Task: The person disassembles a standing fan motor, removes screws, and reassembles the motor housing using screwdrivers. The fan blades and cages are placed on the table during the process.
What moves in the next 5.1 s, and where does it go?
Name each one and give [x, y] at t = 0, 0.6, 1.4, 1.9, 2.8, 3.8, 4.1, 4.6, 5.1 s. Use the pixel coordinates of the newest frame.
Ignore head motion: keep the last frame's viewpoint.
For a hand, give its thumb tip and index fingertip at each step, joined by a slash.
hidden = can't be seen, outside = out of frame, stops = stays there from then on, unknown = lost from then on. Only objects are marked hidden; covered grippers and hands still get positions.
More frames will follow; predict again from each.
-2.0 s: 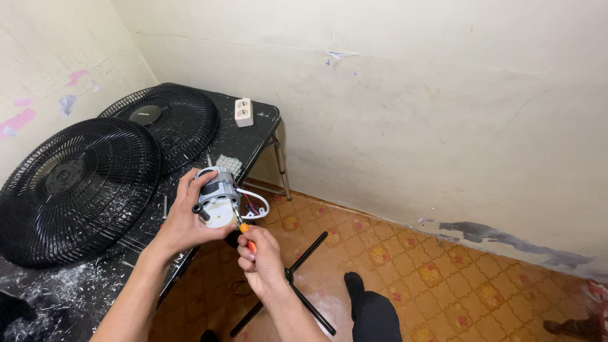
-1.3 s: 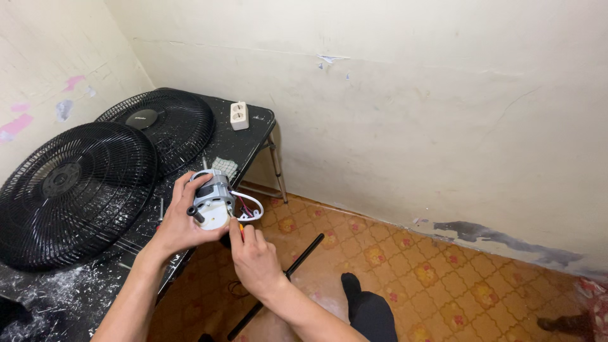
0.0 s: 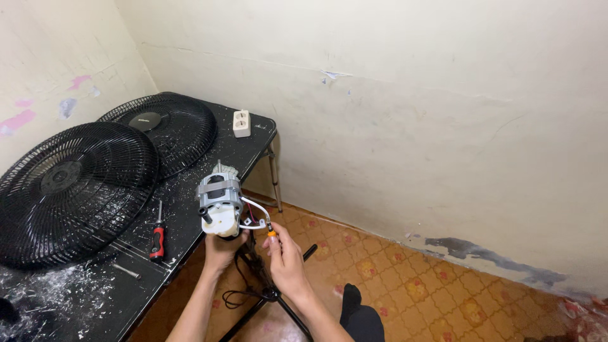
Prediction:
silver fan motor on black stand: [219, 197] [239, 176] [243, 179] [229, 193] stops
orange and yellow screwdriver: [273, 235] [293, 234] [299, 245] [293, 246] [103, 302] [113, 304] stops
left hand: [248, 234]/[240, 220] [265, 205]/[242, 198] [274, 205]/[257, 203] [266, 234]/[249, 224] outside outside outside outside outside
right hand: [271, 237]/[270, 224] [292, 237]/[291, 224] [299, 250]/[296, 235] [294, 250]/[289, 236] [102, 311]/[88, 299] outside/[43, 328] outside/[27, 341] outside outside

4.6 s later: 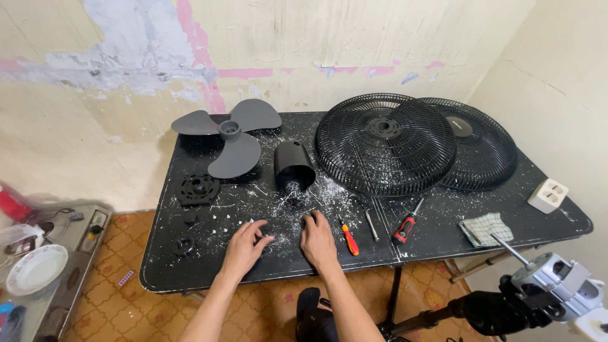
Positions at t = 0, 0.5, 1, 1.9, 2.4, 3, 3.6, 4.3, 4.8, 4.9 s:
small metal screw: [265, 236] [252, 224] [283, 226] [390, 261] [434, 297] [482, 339] outside outside [551, 325] [550, 323]
left hand: [272, 239]/[265, 224] [250, 223]/[255, 216] [267, 211]/[294, 201] [364, 228]/[414, 234] [405, 255]/[460, 261] [465, 301]/[517, 323] [513, 321]/[484, 278] [555, 319]/[536, 260] [542, 314]/[536, 264] [542, 314]/[534, 263]
right hand: [306, 227]/[307, 215] [306, 227]/[307, 215] [316, 221]/[313, 209] [397, 272]/[399, 262] [461, 322]/[465, 313] outside outside outside [548, 327]/[550, 324] [548, 325]/[549, 321]

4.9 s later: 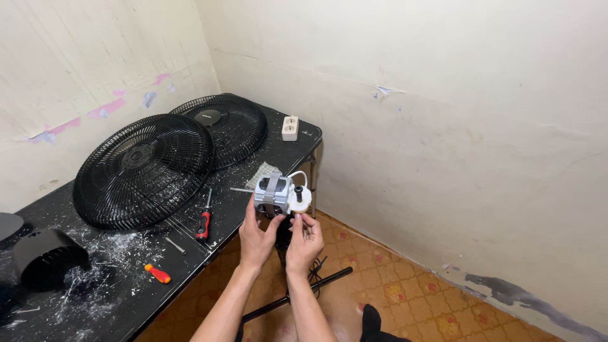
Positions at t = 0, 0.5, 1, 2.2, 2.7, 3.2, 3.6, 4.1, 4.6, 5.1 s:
orange and yellow screwdriver: [158, 273] [158, 273] [158, 273] [158, 273] [158, 273] [162, 273] [157, 270] [261, 252] [267, 239] [265, 242]
left hand: [281, 216]/[254, 189] [282, 214]/[256, 190] [281, 214]/[256, 191] [265, 221]/[289, 216] [254, 233]/[262, 240] [162, 264]/[149, 279] [154, 259]/[159, 263] [258, 232]/[278, 234] [254, 219]/[275, 213] [256, 217]/[277, 211]
right hand: [298, 217]/[299, 213] [297, 214]/[298, 213] [296, 215]/[296, 212] [302, 221]/[299, 211] [297, 224]/[296, 211] [297, 224]/[295, 210] [297, 228]/[292, 212] [301, 228]/[295, 212] [298, 232]/[293, 213] [274, 245]/[269, 228]

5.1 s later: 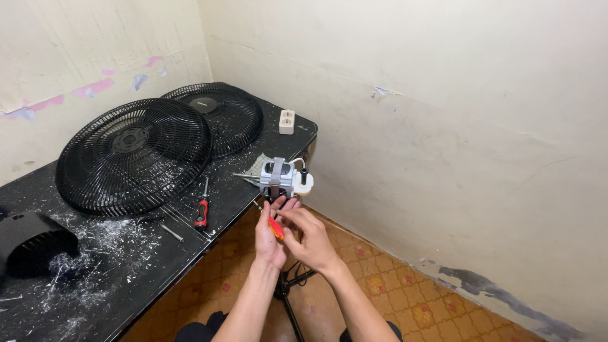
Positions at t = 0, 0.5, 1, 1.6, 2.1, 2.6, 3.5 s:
orange and yellow screwdriver: [275, 227] [294, 213] [327, 205] [324, 199] [325, 200] [323, 198] [320, 197]
left hand: [263, 203]/[283, 198] [245, 207]/[275, 205] [247, 205]/[275, 203] [250, 205]/[275, 204] [251, 204]/[276, 204] [267, 204]/[278, 207] [289, 199]/[291, 197]
right hand: [285, 229]/[281, 212] [300, 221]/[297, 207] [334, 211]/[328, 201] [332, 207]/[326, 196] [333, 206]/[326, 196] [333, 197]/[326, 191] [333, 198]/[324, 198]

